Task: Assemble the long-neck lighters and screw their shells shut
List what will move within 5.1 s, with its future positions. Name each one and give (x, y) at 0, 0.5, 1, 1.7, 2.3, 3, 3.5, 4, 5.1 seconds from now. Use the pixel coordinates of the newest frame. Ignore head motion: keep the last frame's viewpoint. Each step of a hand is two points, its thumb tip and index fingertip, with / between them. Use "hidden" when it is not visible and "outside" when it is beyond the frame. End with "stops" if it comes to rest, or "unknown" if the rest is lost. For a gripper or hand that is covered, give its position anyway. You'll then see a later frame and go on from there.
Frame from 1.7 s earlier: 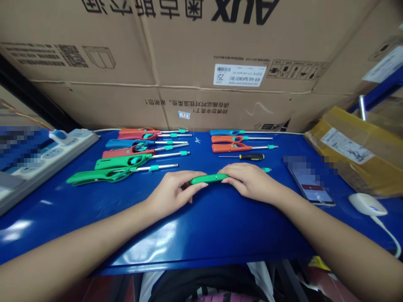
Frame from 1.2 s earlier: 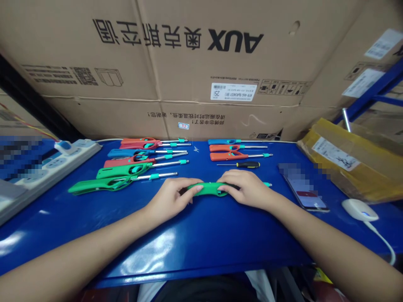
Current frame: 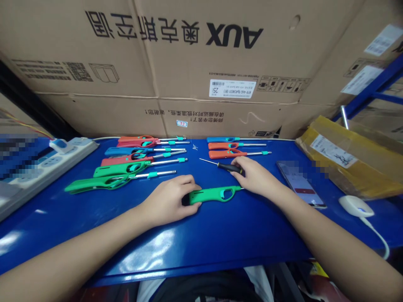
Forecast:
small silver screw: hidden hidden (194, 148) (207, 187) (200, 187) (198, 180) (195, 172) stops
left hand: (198, 202)/(203, 194) (203, 202)/(204, 191) (204, 201)/(205, 191) (207, 205)/(206, 192) (201, 191)/(203, 187) (197, 178)/(197, 176) (195, 175)/(195, 169) stops
right hand: (234, 173)/(231, 169) (220, 171)/(220, 169) (218, 168)/(220, 166) (238, 148)/(246, 162) (232, 152)/(235, 166) (236, 151)/(237, 163) (236, 152)/(235, 162) (234, 153)/(235, 163) (232, 153)/(233, 155)

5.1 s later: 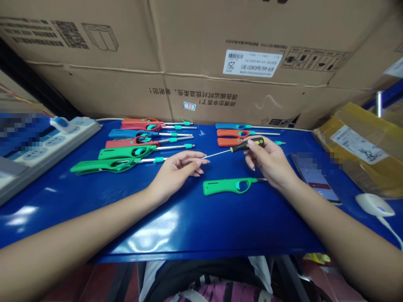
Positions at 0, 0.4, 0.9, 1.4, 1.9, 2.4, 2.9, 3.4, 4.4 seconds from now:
black and yellow screwdriver: (237, 148) (258, 126) (231, 165) (230, 163) (230, 160) (228, 168) (226, 170) (222, 167) (223, 170)
small silver screw: (205, 158) (220, 160) (209, 187) (210, 186) (210, 187) hidden hidden hidden hidden
left hand: (207, 162)/(206, 157) (211, 188)/(213, 166) (213, 197)/(218, 183) stops
right hand: (247, 141)/(247, 143) (271, 97)/(267, 109) (237, 144)/(238, 151) (234, 140)/(235, 148) (232, 137)/(235, 147) (232, 151)/(233, 156) (223, 161)/(227, 159) (223, 167)/(223, 129) (228, 162)/(222, 141)

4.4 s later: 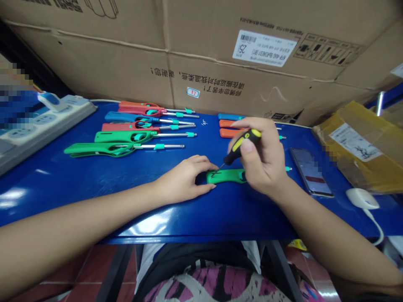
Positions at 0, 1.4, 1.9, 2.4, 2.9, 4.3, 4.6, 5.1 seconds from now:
right hand: (237, 147)/(234, 126) (231, 159)/(232, 139) (245, 146)/(234, 118) (240, 160)/(233, 129) (232, 161)/(227, 136) (241, 155)/(226, 129) (232, 159)/(228, 128) (236, 161)/(225, 130)

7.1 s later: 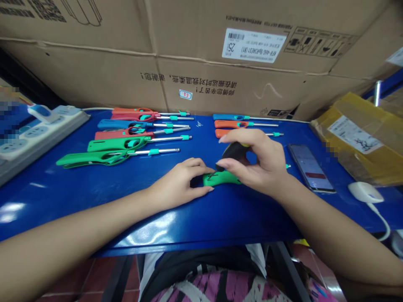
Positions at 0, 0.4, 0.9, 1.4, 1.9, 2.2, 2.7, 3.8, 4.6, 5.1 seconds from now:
green long-neck lighter: (230, 178) (228, 179) (229, 179) (230, 177) (229, 177) (230, 177) (230, 177) (231, 177) (222, 182) (224, 177)
black and yellow screwdriver: (227, 158) (228, 160) (226, 160) (226, 160) (224, 157) (223, 158) (222, 157) (223, 155) (230, 162) (221, 168)
right hand: (219, 163)/(218, 143) (218, 166)/(217, 151) (223, 168)/(216, 141) (236, 156)/(217, 139) (223, 162)/(214, 143) (230, 159)/(211, 132) (225, 161)/(214, 140) (221, 158)/(216, 140) (213, 179)/(219, 160) (223, 180)/(208, 160)

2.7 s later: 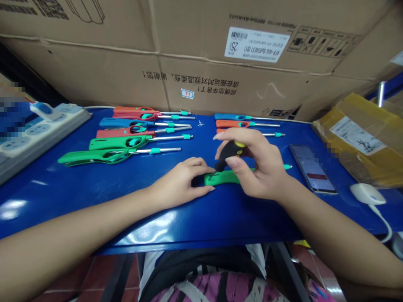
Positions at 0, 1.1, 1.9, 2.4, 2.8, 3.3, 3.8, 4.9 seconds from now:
green long-neck lighter: (231, 177) (232, 177) (224, 182) (226, 177) (224, 177) (216, 169) (216, 169) (207, 157)
black and yellow screwdriver: (225, 157) (228, 154) (237, 160) (229, 166) hidden (243, 145) (238, 151) (236, 150)
left hand: (213, 187)/(218, 175) (214, 188)/(216, 175) (214, 187)/(217, 176) (215, 190)/(216, 178) (213, 189)/(217, 176) (192, 174)/(193, 169) (207, 174)/(212, 164) (209, 158)/(202, 160)
right hand: (228, 161)/(216, 139) (224, 157)/(218, 140) (215, 179)/(222, 160) (226, 180)/(211, 159) (231, 165)/(224, 148) (246, 143)/(244, 135) (239, 153)/(234, 151) (257, 154)/(257, 155)

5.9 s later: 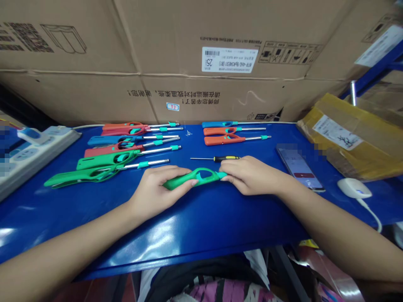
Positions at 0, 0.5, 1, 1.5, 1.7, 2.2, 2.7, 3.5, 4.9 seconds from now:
green long-neck lighter: (198, 176) (198, 175) (197, 176) (202, 167) (201, 144) (225, 124) stops
black and yellow screwdriver: (219, 159) (219, 159) (219, 159) (219, 159) (225, 159) (220, 159) (228, 166) (231, 150) (227, 157)
orange long-neck lighter: (225, 140) (225, 140) (225, 140) (225, 140) (225, 140) (225, 140) (234, 137) (223, 163) (209, 182)
left hand: (196, 181)/(194, 177) (198, 173)/(195, 181) (196, 181)/(195, 175) (194, 171)/(199, 169) (194, 151)/(195, 146) (218, 129)/(218, 121) (224, 140)/(225, 136) (208, 170)/(210, 161) (199, 190)/(200, 188)
right hand: (224, 178)/(226, 181) (221, 173)/(220, 174) (221, 176)/(221, 178) (222, 165)/(219, 160) (223, 160)/(219, 155) (225, 161)/(221, 159) (232, 168)/(228, 168) (235, 157)/(225, 153) (215, 185)/(220, 179)

